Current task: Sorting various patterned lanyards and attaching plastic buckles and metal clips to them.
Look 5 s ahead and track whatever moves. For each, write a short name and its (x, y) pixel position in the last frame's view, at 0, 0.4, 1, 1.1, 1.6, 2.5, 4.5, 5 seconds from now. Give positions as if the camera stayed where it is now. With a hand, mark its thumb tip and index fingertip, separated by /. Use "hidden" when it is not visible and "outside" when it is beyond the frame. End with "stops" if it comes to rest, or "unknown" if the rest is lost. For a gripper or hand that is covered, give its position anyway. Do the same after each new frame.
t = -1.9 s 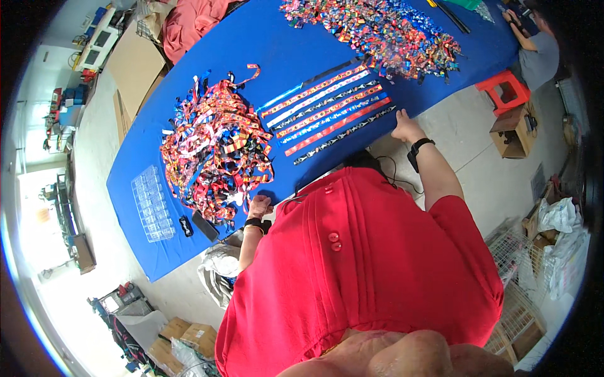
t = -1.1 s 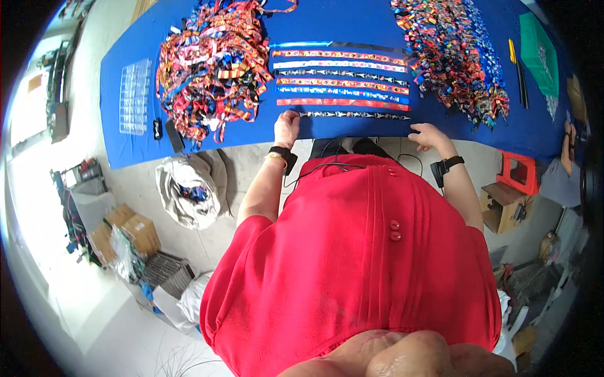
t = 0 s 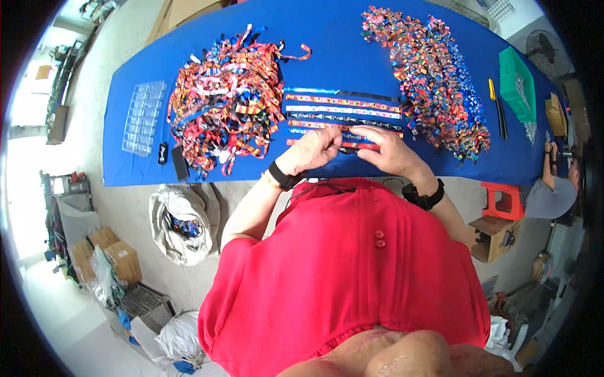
black lanyard strip with white pattern: (338, 153) (329, 150) (357, 135) (365, 134) (398, 123) (375, 128) (352, 92) (358, 112)
left hand: (333, 147)/(335, 145) (323, 148)/(322, 143) (354, 141)/(360, 125) (359, 138)/(364, 124) (385, 114)/(387, 110) (369, 115)/(364, 117) (312, 79)/(312, 78) (355, 119)/(353, 117)
right hand: (363, 154)/(358, 132) (340, 155)/(340, 148) (367, 139)/(368, 138) (375, 138)/(375, 137) (405, 127)/(404, 124) (376, 109)/(375, 98) (391, 106)/(385, 104) (373, 109)/(367, 107)

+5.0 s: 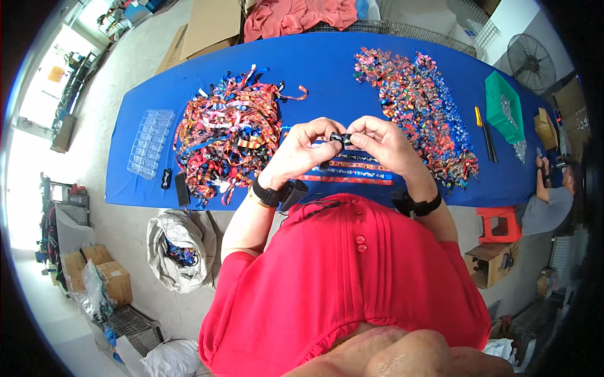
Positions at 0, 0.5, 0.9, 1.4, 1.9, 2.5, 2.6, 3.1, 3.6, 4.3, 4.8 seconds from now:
black lanyard strip with white pattern: (341, 140) (322, 146) (326, 143) (346, 137) (346, 133) (341, 133) (343, 144) (345, 146) (347, 145) (350, 151) (344, 150)
left hand: (338, 147)/(336, 146) (316, 144)/(318, 143) (322, 142)/(322, 143) (343, 143)/(343, 143) (323, 121)/(325, 123) (318, 121)/(320, 122) (323, 127)/(326, 126) (340, 131)/(337, 134) (346, 129)/(341, 133) (349, 135)/(343, 136) (344, 140)/(338, 142)
right hand: (354, 139)/(350, 137) (338, 148)/(335, 128) (335, 146)/(333, 143) (358, 129)/(352, 134) (376, 119)/(370, 125) (374, 122)/(367, 125) (371, 125)/(363, 129) (359, 130)/(358, 138) (360, 129)/(360, 137) (363, 136)/(362, 137) (360, 135)/(359, 140)

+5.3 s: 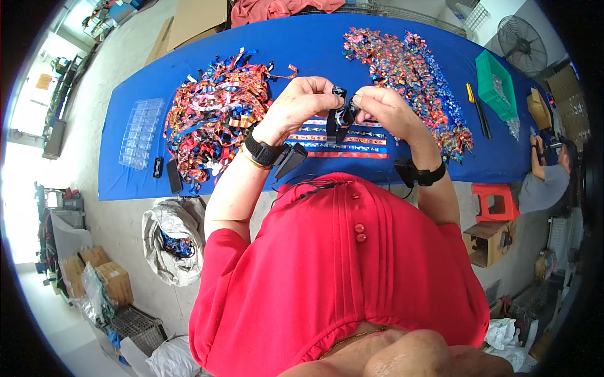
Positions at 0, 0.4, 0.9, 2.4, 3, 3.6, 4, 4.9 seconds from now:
black lanyard strip with white pattern: (342, 115) (344, 117) (342, 117) (343, 121) (345, 123) (359, 97) (364, 107) (353, 112)
left hand: (341, 99)/(335, 102) (343, 106)/(336, 110) (340, 109)/(335, 111) (341, 108)/(330, 111) (342, 114)/(333, 116) (355, 106)/(361, 112) (367, 127)/(373, 130) (335, 113)/(347, 106)
right hand: (359, 99)/(356, 109) (357, 102)/(356, 110) (353, 103)/(356, 110) (356, 106)/(352, 103) (354, 108)/(349, 106) (372, 81)/(366, 84) (376, 81)/(371, 82) (368, 95)/(363, 93)

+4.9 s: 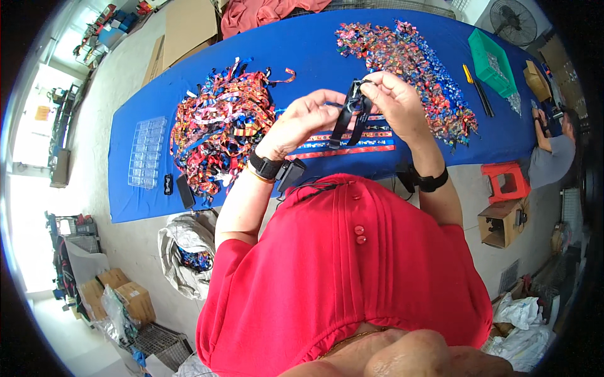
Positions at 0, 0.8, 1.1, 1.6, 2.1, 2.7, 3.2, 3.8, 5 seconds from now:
black lanyard strip with white pattern: (354, 107) (364, 113) (359, 113) (359, 113) (341, 102) (351, 115) (354, 110) (361, 103) (345, 116)
left hand: (337, 110)/(348, 102) (357, 102)/(356, 104) (354, 102)/(352, 107) (356, 102)/(353, 107) (326, 84)/(332, 90) (333, 90)/(338, 94) (349, 94)/(353, 98) (350, 82)/(354, 85) (338, 94)/(342, 94)
right hand: (367, 88)/(361, 87) (369, 97)/(363, 95) (370, 98)/(360, 88) (367, 102)/(360, 89) (375, 86)/(371, 79) (367, 93)/(362, 87) (378, 87)/(370, 83) (380, 90)/(376, 82) (364, 93)/(360, 87)

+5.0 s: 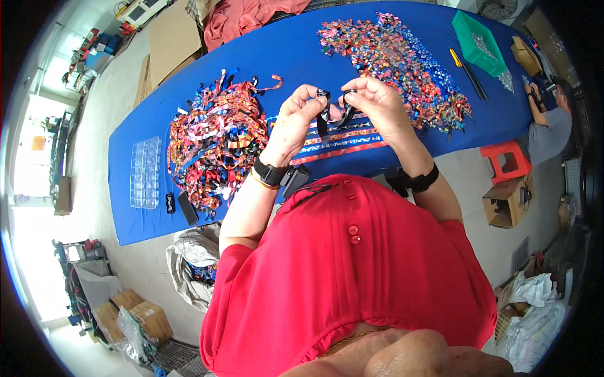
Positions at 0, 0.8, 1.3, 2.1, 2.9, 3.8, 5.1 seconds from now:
black lanyard strip with white pattern: (334, 121) (358, 115) (368, 111) (342, 117) (345, 118) (355, 105) (323, 109)
left hand: (324, 99)/(328, 99) (353, 102)/(351, 96) (360, 102)/(357, 99) (337, 115)/(334, 105) (338, 112)/(338, 105) (354, 101)/(356, 95) (327, 108)/(321, 106)
right hand: (351, 95)/(346, 89) (372, 103)/(370, 93) (374, 103)/(369, 96) (346, 102)/(345, 93) (350, 107)/(350, 99) (359, 96)/(354, 81) (340, 113)/(343, 110)

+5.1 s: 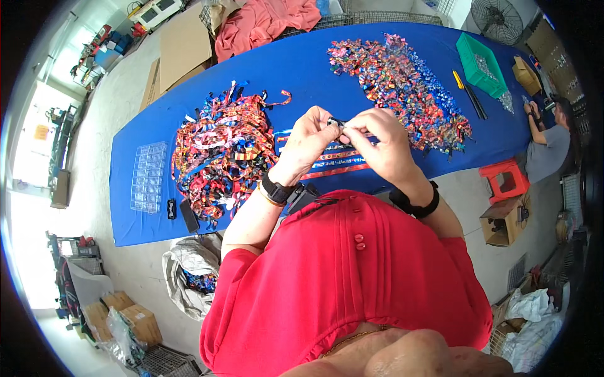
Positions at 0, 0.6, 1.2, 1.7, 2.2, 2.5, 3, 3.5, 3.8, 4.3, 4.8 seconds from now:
black lanyard strip with white pattern: (336, 126) (349, 122) (354, 127) (345, 128) (338, 133) (340, 137) (348, 133) (361, 129) (366, 127) (355, 130) (346, 126)
left hand: (339, 126)/(333, 123) (351, 117)/(345, 114) (357, 126)/(348, 122) (343, 131)/(334, 127) (337, 135)/(328, 132) (336, 137)/(329, 134) (346, 138)/(339, 133) (357, 136)/(348, 131) (354, 136)/(347, 131) (344, 140)/(338, 133) (333, 137)/(330, 131)
right hand: (352, 131)/(355, 128) (377, 130)/(371, 124) (373, 125)/(374, 122) (361, 133)/(361, 130) (350, 143)/(353, 137) (351, 145)/(356, 141) (356, 139)/(360, 134) (370, 132)/(362, 119) (369, 132)/(367, 122) (355, 136)/(354, 127) (345, 132)/(346, 124)

